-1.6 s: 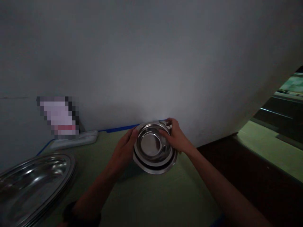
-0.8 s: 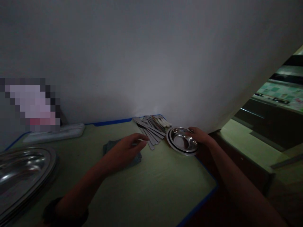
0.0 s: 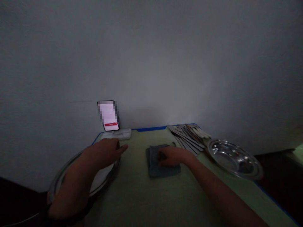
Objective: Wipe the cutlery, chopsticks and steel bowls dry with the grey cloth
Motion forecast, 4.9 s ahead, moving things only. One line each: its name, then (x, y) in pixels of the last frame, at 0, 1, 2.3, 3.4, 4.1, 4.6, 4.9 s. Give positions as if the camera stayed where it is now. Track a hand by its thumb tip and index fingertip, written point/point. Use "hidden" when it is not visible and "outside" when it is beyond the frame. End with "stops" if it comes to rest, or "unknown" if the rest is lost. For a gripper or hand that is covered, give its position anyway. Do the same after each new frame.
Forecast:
small deep steel bowl: hidden (138, 133) (158, 125) (161, 131) (154, 114) (155, 140) (156, 117)
grey cloth: (162, 161) (162, 154) (158, 123) (169, 111) (165, 126) (169, 117) (168, 125)
left hand: (129, 146)/(119, 156) (123, 131)/(128, 132) (145, 109)/(158, 117) (152, 114)/(160, 113) (154, 118)/(142, 102) (154, 123)/(156, 123) (152, 113)/(147, 100)
right hand: (160, 163)/(159, 160) (161, 152)/(158, 150) (166, 117)/(167, 114) (167, 119)/(166, 108) (161, 121)/(158, 123) (164, 123)/(169, 124) (167, 117)/(164, 127)

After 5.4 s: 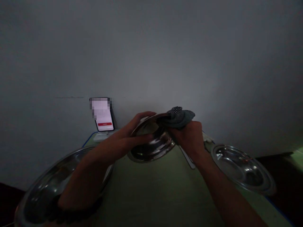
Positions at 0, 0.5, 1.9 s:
small deep steel bowl: (152, 138) (161, 122) (156, 133)
grey cloth: (178, 119) hidden (175, 124)
left hand: (154, 134)/(157, 115) (157, 121)/(148, 105) (157, 123)/(156, 113)

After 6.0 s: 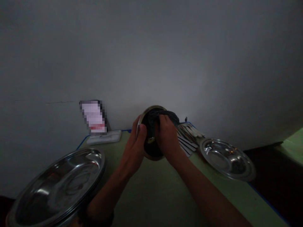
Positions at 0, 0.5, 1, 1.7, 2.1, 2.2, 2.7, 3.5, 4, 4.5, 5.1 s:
small deep steel bowl: (154, 132) hidden hidden (144, 143) (143, 140) (145, 155) (138, 121) (134, 128) (135, 130) (126, 122) (125, 124)
grey cloth: (163, 120) (134, 143) (144, 124) (146, 122) (161, 114) (153, 126) (164, 133) (158, 132) (158, 134) (179, 101) (151, 116)
right hand: (158, 122)/(155, 120) (134, 141)/(130, 140) (135, 140)/(135, 135) (147, 121)/(148, 128) (157, 114)/(152, 122) (151, 122)/(152, 130) (164, 110)/(154, 114) (160, 114)/(150, 118) (160, 118)/(152, 120) (184, 105)/(176, 99) (155, 118)/(153, 105)

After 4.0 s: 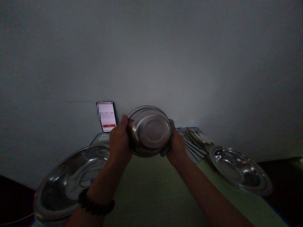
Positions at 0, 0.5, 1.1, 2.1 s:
small deep steel bowl: (149, 131) (143, 123) (143, 125) (138, 123)
grey cloth: (169, 137) (194, 106) (165, 119) (160, 122)
left hand: (128, 114)/(134, 125) (125, 110)/(135, 116) (125, 109)/(137, 116) (118, 112)/(135, 107)
right hand: (172, 121)/(163, 123) (199, 111)/(190, 104) (170, 121)/(167, 108) (160, 129)/(164, 111)

